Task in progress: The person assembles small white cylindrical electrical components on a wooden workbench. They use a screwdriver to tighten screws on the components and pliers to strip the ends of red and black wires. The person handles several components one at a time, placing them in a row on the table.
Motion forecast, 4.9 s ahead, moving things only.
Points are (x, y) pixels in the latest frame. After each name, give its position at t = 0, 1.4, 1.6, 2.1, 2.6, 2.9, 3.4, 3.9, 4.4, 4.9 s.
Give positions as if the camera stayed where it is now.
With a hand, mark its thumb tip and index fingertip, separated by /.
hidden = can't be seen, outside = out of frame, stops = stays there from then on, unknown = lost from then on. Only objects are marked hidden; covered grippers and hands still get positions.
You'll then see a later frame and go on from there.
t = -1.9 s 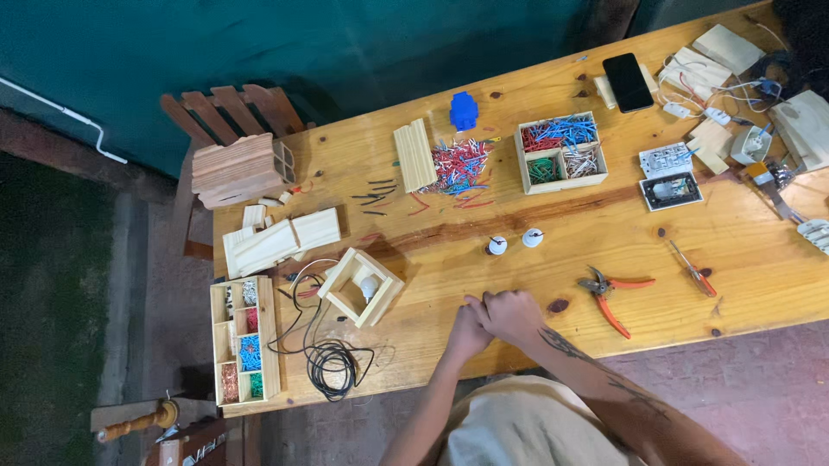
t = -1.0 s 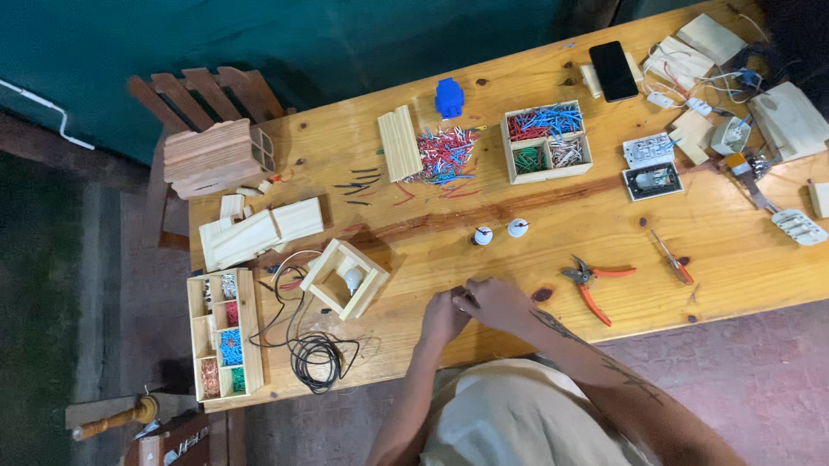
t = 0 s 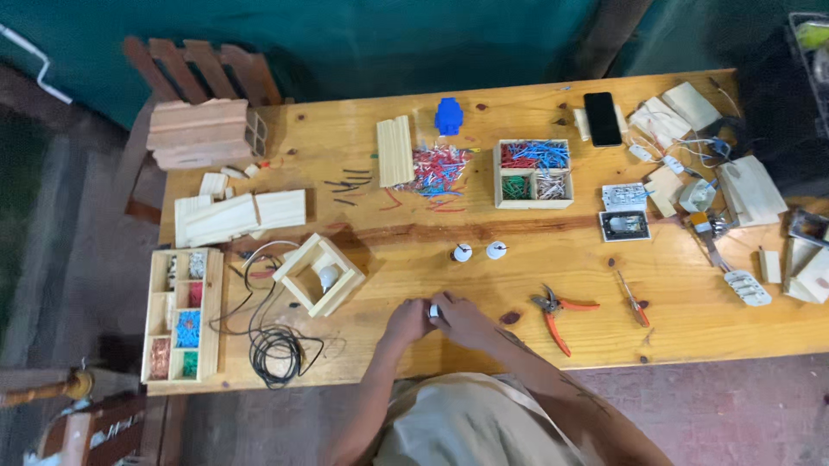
white plastic ring: (434, 312) (434, 256) stops
white threaded ring: hidden (428, 310) (454, 311) hidden hidden hidden hidden (448, 306) stops
lamp socket core with red wire: hidden (436, 302) hidden hidden hidden hidden (463, 304) stops
left hand: (438, 321)/(434, 316) (432, 321)/(422, 285) (456, 322)/(447, 301) (468, 322)/(463, 317) (470, 343)/(469, 338) (463, 345)/(459, 341) (454, 310)/(450, 315) (448, 316)/(444, 308) (450, 311)/(441, 310) (451, 308)/(446, 310)
right hand: (434, 320)/(436, 308) (426, 309)/(427, 300) (451, 298)/(459, 306) (463, 298)/(479, 319) (456, 308)/(477, 319) (444, 317)/(462, 322) (451, 309)/(473, 314) (455, 310)/(454, 308) (452, 302)/(461, 310) (451, 300)/(467, 312)

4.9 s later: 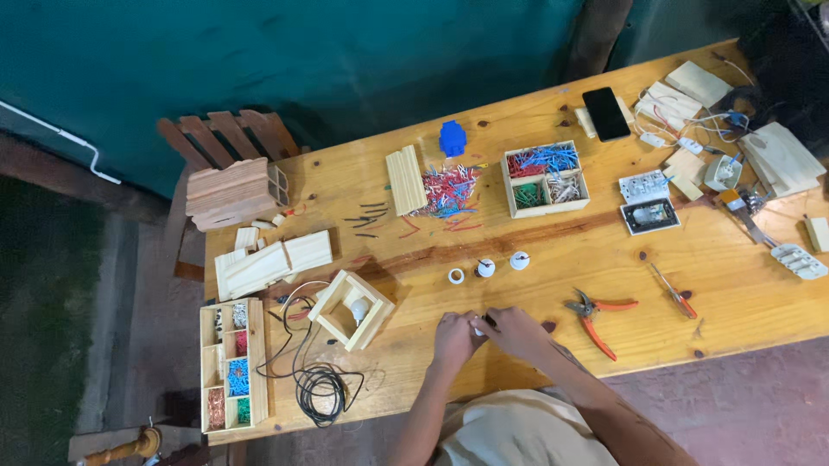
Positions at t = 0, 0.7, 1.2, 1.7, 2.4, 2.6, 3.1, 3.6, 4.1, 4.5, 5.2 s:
white threaded ring: (479, 329) (483, 321) (485, 323) (488, 325) (479, 334) (477, 329) (477, 323) (477, 320) (452, 296) (457, 290) (465, 280)
white socket cap: hidden hidden hidden hidden hidden hidden hidden hidden (451, 342) (429, 358) (458, 337)
lamp socket core with red wire: (488, 321) (491, 321) (492, 319) (495, 323) (487, 331) (484, 328) (487, 322) (485, 319) (455, 339) (434, 355) (466, 331)
left hand: (480, 327)/(476, 330) (492, 330)/(478, 330) (493, 330)/(478, 327) (494, 336)/(483, 330) (482, 343)/(480, 340) (488, 344)/(481, 339) (484, 337)/(473, 333) (478, 332)/(469, 331) (460, 348)/(449, 348) (440, 362)/(428, 364) (466, 348)/(457, 337)
right hand: (477, 319)/(496, 329) (479, 328)/(491, 327) (489, 330)/(490, 324) (485, 337)/(487, 325) (478, 347)/(478, 327) (479, 340)/(485, 321) (480, 336)/(481, 318) (472, 329)/(471, 316) (452, 304)/(454, 289) (443, 286)/(442, 280) (463, 337)/(462, 325)

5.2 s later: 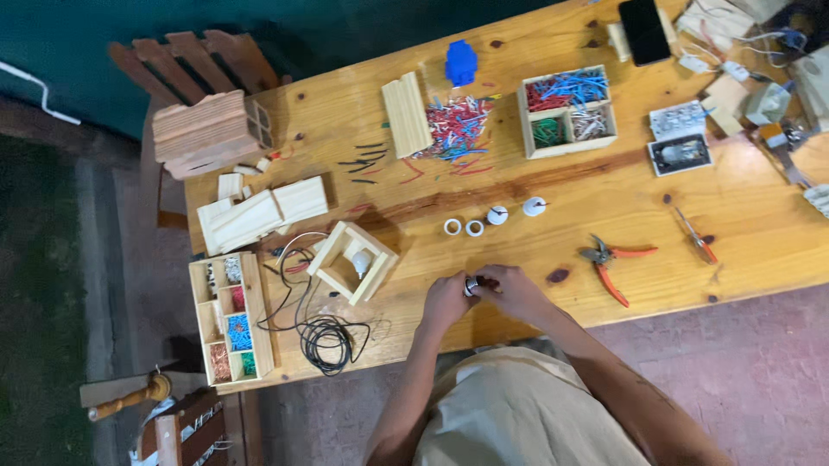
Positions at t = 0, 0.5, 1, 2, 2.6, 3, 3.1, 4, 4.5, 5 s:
white socket cap: (468, 287) (493, 288) (494, 286) (489, 287) (486, 285) (446, 285) (443, 281) hidden hidden (442, 233)
lamp socket core with red wire: (477, 282) (500, 284) (499, 283) (495, 285) (512, 277) (547, 255) (554, 255) (580, 271) (586, 273) (515, 279)
short black wire: hidden hidden hidden hidden (495, 283) (516, 257) (523, 255) (553, 262) (567, 257) (495, 274)
left hand: (476, 299)/(466, 287) (497, 301)/(492, 289) (497, 295)/(488, 286) (489, 294)/(484, 283) (490, 292)/(483, 281) (463, 286)/(441, 283) (457, 276)/(439, 278) (484, 241)/(467, 213) (481, 230)/(464, 219) (519, 284)/(523, 268)
right hand: (474, 290)/(473, 277) (501, 291)/(498, 280) (501, 289)/(498, 281) (496, 292)/(490, 280) (513, 283)/(512, 273) (549, 258)/(548, 252) (558, 253)/(553, 252) (591, 269)/(583, 271) (599, 273)/(582, 276) (524, 291)/(521, 292)

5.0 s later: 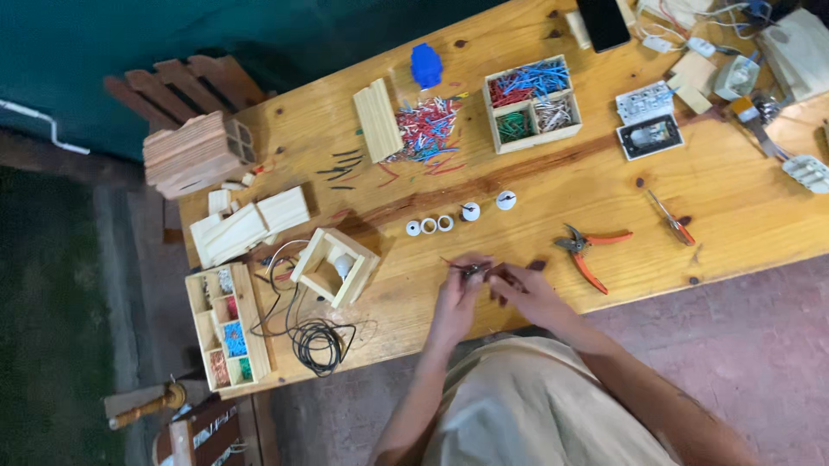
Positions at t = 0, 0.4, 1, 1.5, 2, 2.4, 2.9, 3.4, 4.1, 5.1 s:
lamp socket core with red wire: (477, 271) (440, 298) (439, 305) (420, 307) (423, 309) (430, 309) (435, 330) (438, 317) (425, 317) (435, 329)
short black wire: (457, 267) (416, 282) (421, 276) (398, 276) (424, 288) (425, 285) (430, 315) (423, 303) (399, 293) (417, 312)
orange-handled screwdriver: (674, 221) (664, 211) (602, 257) (483, 345) (495, 333) (503, 321) (508, 361) (489, 356) (476, 350) (489, 367)
left hand: (477, 274)/(480, 259) (435, 295)/(441, 290) (432, 293)/(440, 299) (410, 296)/(414, 299) (421, 306)/(428, 307) (426, 304)/(432, 306) (432, 328)/(434, 330) (432, 312)/(437, 315) (405, 305)/(419, 311) (421, 323)/(429, 325)
right hand: (488, 281)/(486, 283) (637, 238)/(677, 217) (571, 276)/(565, 273) (499, 338)/(497, 327) (510, 316)/(521, 343) (513, 332)/(524, 290) (527, 345)/(521, 376) (556, 340)/(502, 327) (526, 345)/(485, 325) (527, 356)/(476, 338)

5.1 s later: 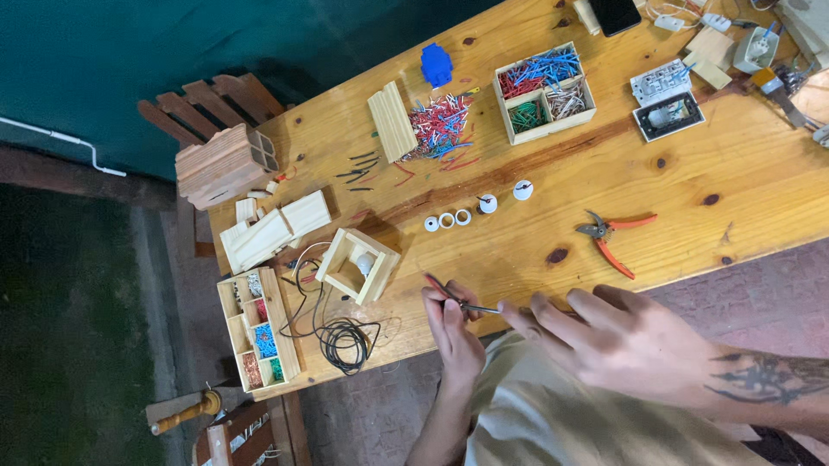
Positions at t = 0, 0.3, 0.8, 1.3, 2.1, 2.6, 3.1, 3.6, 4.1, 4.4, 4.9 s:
lamp socket core with red wire: (462, 307) (461, 312) (465, 313) (465, 301) (500, 284) (525, 268) (576, 269) (559, 284) (540, 295) (518, 300) (482, 296)
short black wire: (443, 291) (430, 290) (438, 293) (435, 280) (478, 259) (529, 238) (610, 226) (623, 220) (579, 239) (554, 245) (512, 245)
orange-handled screwdriver: (518, 313) (524, 320) (533, 309) (537, 300) (585, 279) (623, 262) (655, 235) (673, 211) (617, 257) (577, 267) (537, 262)
left hand: (449, 301)/(456, 304) (448, 305)/(451, 308) (452, 304)/(453, 310) (452, 294)/(453, 300) (488, 278)/(493, 281) (527, 262)/(532, 268) (586, 260)/(587, 261) (590, 268)/(588, 262) (565, 276)/(567, 282) (543, 279)/(546, 287) (506, 281)/(506, 291)
right hand: (557, 321)/(504, 305) (518, 336)/(576, 333) (547, 332)/(537, 312) (550, 331)/(530, 287) (602, 299)/(594, 253) (650, 266)/(663, 273) (610, 236)/(609, 243) (621, 220)/(615, 239) (573, 259)/(560, 249) (540, 270)/(547, 257) (507, 258)/(499, 247)

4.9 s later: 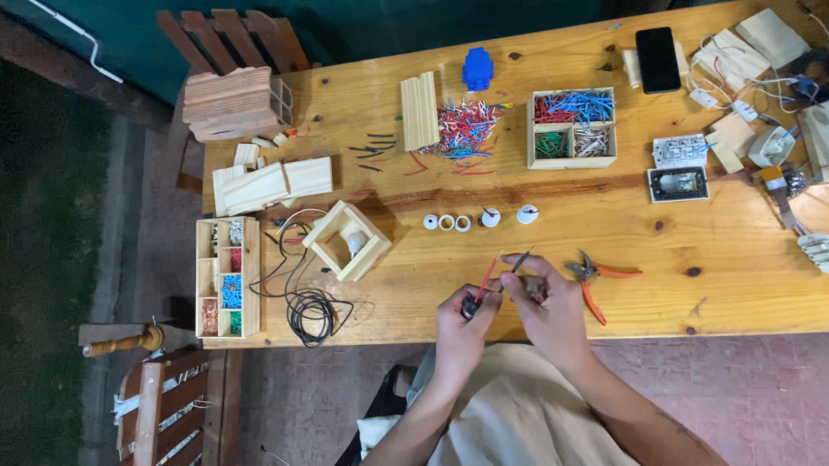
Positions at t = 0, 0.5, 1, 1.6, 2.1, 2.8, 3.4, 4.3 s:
lamp socket core with red wire: (470, 306) (426, 302) (402, 291) (337, 297) (314, 303) (373, 274) (444, 267) (462, 273)
short black wire: (516, 265) (466, 251) (448, 246) (370, 165) stops
orange-handled screwdriver: (534, 289) (492, 261) (478, 254) (370, 171) (368, 177) (442, 289) (516, 289) (534, 297)
left hand: (497, 298)/(495, 307) (442, 288)/(443, 287) (422, 278)/(423, 279) (324, 302)/(337, 286) (321, 306)/(315, 299) (383, 275)/(383, 268) (458, 272)/(454, 261) (467, 278)/(474, 273)
right hand: (507, 277)/(502, 264) (457, 257)/(459, 264) (449, 250)/(447, 255) (373, 175)/(380, 174) (372, 178)/(373, 177) (445, 297)/(447, 279) (518, 294)/(519, 287) (533, 309)/(542, 298)

